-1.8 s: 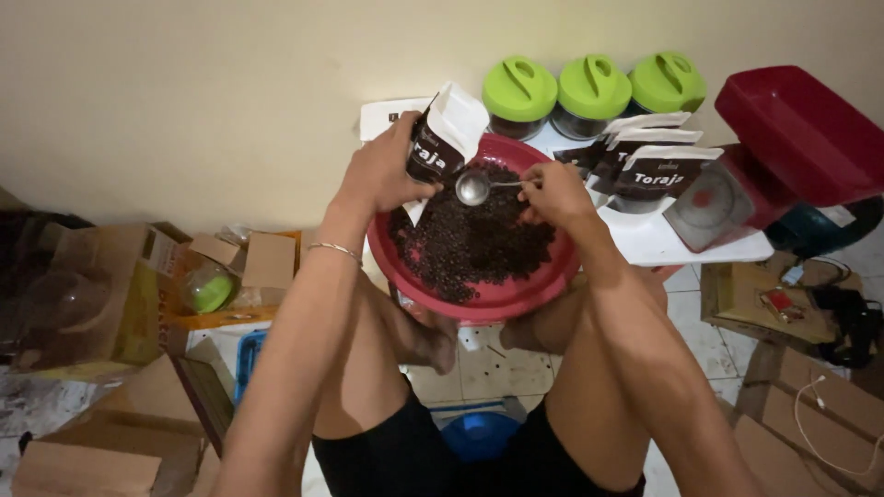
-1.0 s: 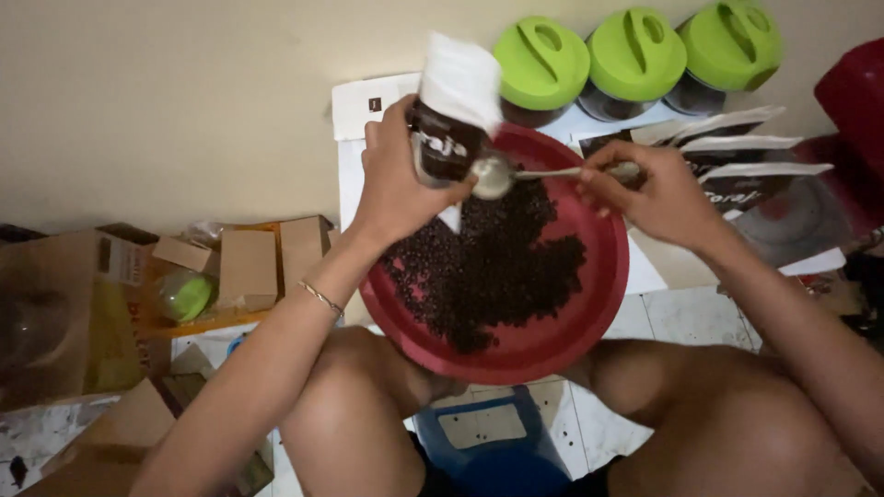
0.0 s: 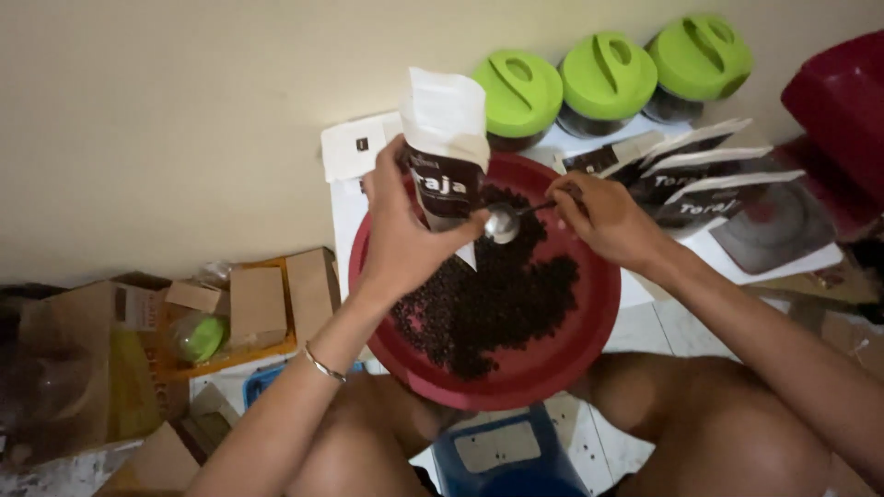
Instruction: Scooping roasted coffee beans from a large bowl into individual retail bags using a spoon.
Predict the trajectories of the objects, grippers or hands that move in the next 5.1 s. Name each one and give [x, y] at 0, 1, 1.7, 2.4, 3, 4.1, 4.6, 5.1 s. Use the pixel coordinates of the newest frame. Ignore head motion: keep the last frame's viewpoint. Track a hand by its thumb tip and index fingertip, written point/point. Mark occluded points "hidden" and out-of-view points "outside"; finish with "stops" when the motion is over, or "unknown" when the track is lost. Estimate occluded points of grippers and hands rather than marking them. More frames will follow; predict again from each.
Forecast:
brown and white Toraja coffee bag: [446, 155] [467, 193] [475, 194] [477, 190] [480, 190] stops
left hand: [486, 217]/[412, 138] [473, 259]/[430, 168] [481, 262]/[437, 168] [486, 261]/[440, 167] [489, 260]/[446, 167] stops
right hand: [554, 194]/[549, 199] [573, 189]/[558, 191] [570, 187]/[562, 184] [562, 193]/[557, 189] [560, 194]/[551, 191] [561, 196]/[549, 198] [564, 194]/[552, 201] [569, 195]/[556, 203]

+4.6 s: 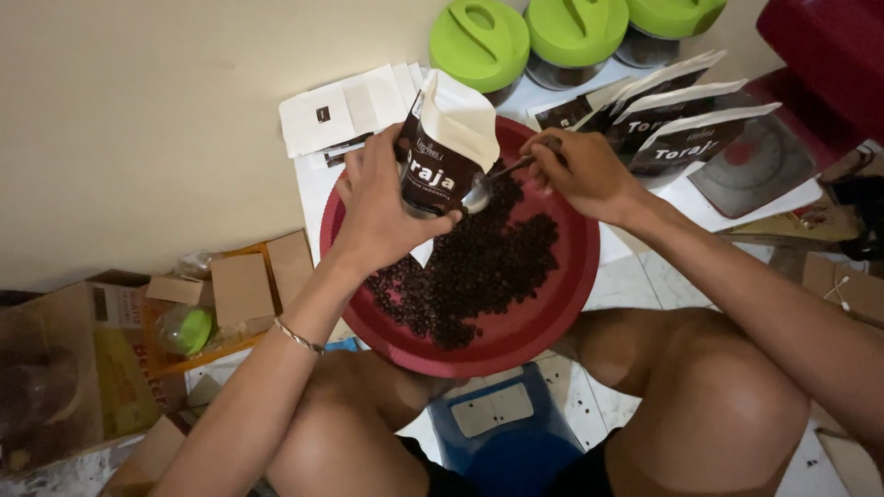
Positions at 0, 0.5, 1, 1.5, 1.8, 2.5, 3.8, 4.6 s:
brown and white Toraja coffee bag: [445, 152] [447, 153] [447, 155] [448, 154] [448, 158] [450, 161] [430, 187] [422, 152]
metal spoon: [510, 168] [513, 172] [512, 171] [509, 164] [512, 161] [515, 168] [542, 108] [505, 197]
left hand: [454, 228]/[406, 131] [456, 230]/[409, 132] [459, 230]/[410, 132] [459, 231]/[410, 132] [461, 232]/[412, 132] [462, 236]/[417, 136] [433, 245]/[400, 166] [439, 217]/[373, 128]
right hand: [533, 149]/[522, 158] [538, 149]/[527, 159] [539, 146]/[526, 154] [528, 147]/[514, 148] [532, 144]/[519, 145] [533, 148]/[524, 151] [614, 92]/[588, 100] [530, 167]/[527, 190]

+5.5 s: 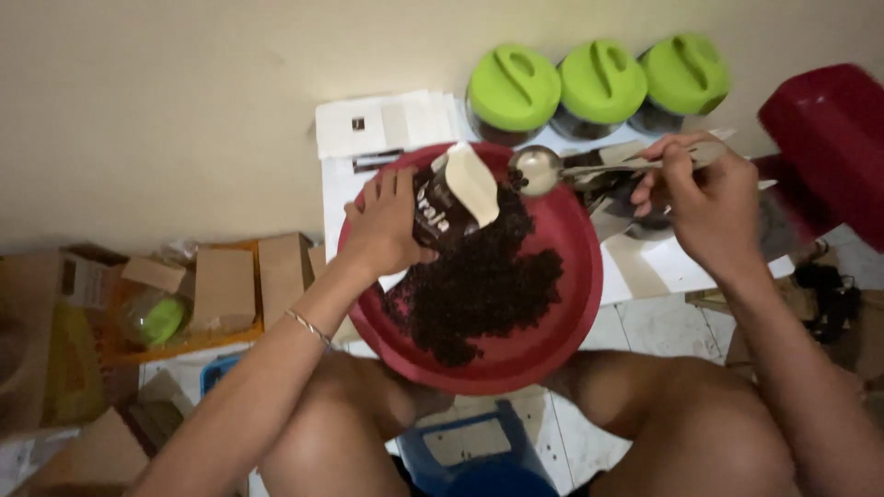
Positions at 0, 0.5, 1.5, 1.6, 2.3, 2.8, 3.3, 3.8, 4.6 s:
brown and white Toraja coffee bag: [447, 204] [451, 193] [480, 232] [480, 226] [439, 266] [457, 267] [433, 253] [443, 187] [474, 254]
metal spoon: [608, 167] [639, 130] [600, 253] [596, 255] [607, 256] [633, 235] [619, 283] [576, 226] [552, 239]
left hand: [437, 262]/[415, 173] [453, 247]/[423, 158] [463, 302]/[451, 181] [464, 303]/[447, 181] [417, 344]/[414, 214] [456, 328]/[424, 234] [460, 305]/[405, 221] [460, 277]/[428, 151] [438, 305]/[472, 189]
right hand: [664, 146]/[644, 163] [712, 172]/[680, 144] [635, 254]/[621, 247] [631, 256]/[617, 251] [645, 256]/[631, 255] [707, 238]/[679, 230] [652, 322]/[639, 302] [612, 258]/[600, 237] [583, 254]/[568, 237]

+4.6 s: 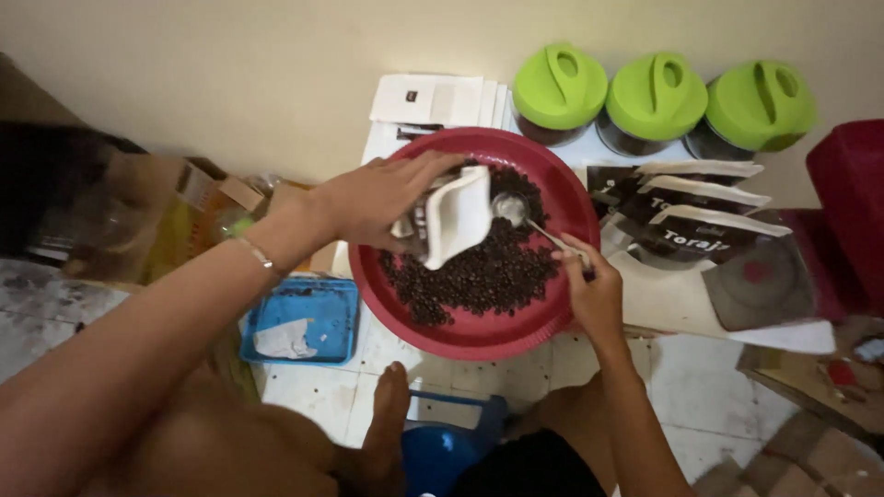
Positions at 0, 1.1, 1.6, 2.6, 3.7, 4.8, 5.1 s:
brown and white Toraja coffee bag: [445, 217] [381, 210] [378, 210] [390, 190] [475, 147] [470, 112] [473, 136]
metal spoon: [544, 233] [521, 231] [508, 244] [499, 225] [519, 189] stops
left hand: [404, 253]/[454, 158] [408, 253]/[393, 162] [406, 245]/[386, 170] [397, 244]/[395, 158] [440, 200]/[492, 118] [462, 169]/[466, 57] [500, 186]/[473, 110]
right hand: [569, 255]/[561, 236] [550, 270]/[540, 264] [539, 263]/[533, 262] [522, 232]/[537, 229] [539, 212]/[531, 189] [538, 197]/[553, 195] [520, 148]/[538, 164]

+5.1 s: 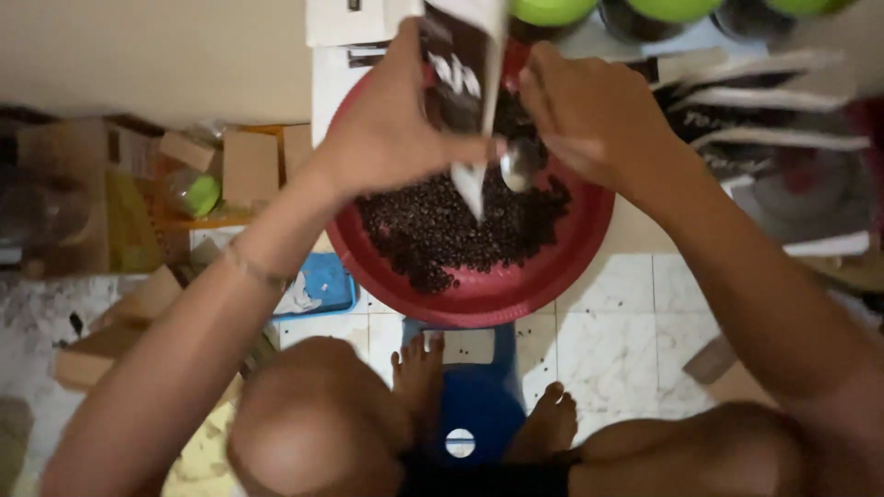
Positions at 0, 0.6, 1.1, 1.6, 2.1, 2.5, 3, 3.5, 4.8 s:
brown and white Toraja coffee bag: [459, 83] [431, 124] [436, 116] [458, 113] [447, 101] [446, 101] [443, 109] [456, 139] [437, 98]
metal spoon: [526, 141] [560, 186] [538, 172] [547, 161] [540, 145] [535, 168] [544, 161] [622, 51] [538, 111]
left hand: [506, 152]/[451, 39] [451, 230]/[386, 74] [451, 225]/[390, 74] [449, 199]/[418, 68] [446, 185]/[394, 61] [447, 185]/[394, 60] [438, 197]/[396, 70] [437, 220]/[422, 92] [426, 184]/[395, 55]
right hand: [521, 80]/[543, 94] [559, 128]/[585, 151] [547, 103]/[570, 131] [556, 135]/[558, 160] [561, 155]/[555, 155] [555, 154]/[548, 161] [563, 126]/[561, 144] [691, 14]/[670, 47] [577, 82]/[564, 101]

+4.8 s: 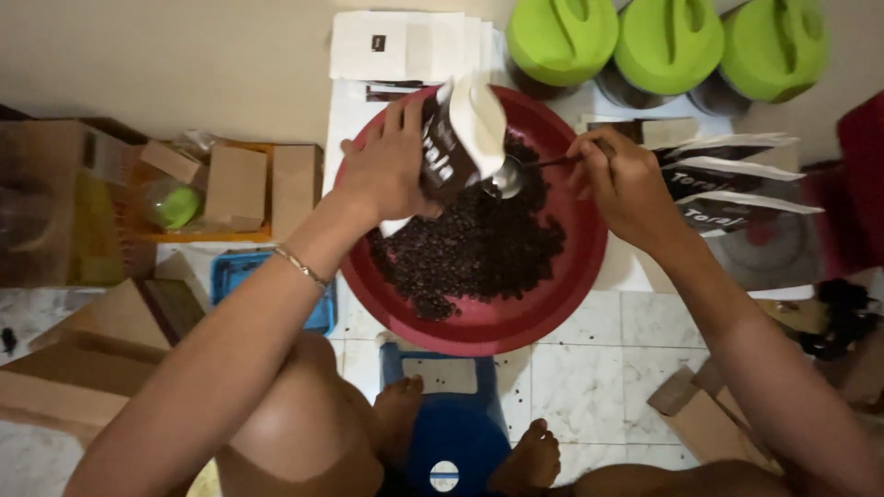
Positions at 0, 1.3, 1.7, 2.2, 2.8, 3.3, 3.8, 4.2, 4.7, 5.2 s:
brown and white Toraja coffee bag: [456, 142] [456, 147] [450, 151] [450, 159] [449, 155] [457, 155] [451, 142] [456, 152] [463, 164] [464, 154]
metal spoon: [548, 163] [562, 155] [567, 141] [612, 99] [596, 113] [573, 97] [579, 158] [576, 153] [621, 106] [605, 87]
left hand: [439, 219]/[420, 101] [440, 224]/[415, 114] [434, 226]/[413, 121] [439, 235]/[414, 125] [434, 232]/[410, 132] [449, 231]/[424, 115] [443, 219]/[412, 106] [444, 230]/[415, 119] [449, 238]/[429, 124] [456, 232]/[427, 115]
right hand: [586, 142]/[571, 157] [587, 148]/[579, 145] [615, 130]/[595, 138] [686, 88]/[655, 101] [650, 109]/[629, 110] [647, 121]/[618, 109] [600, 150]/[596, 146] [607, 140]/[598, 144] [699, 94]/[663, 109] [682, 116]/[652, 99]

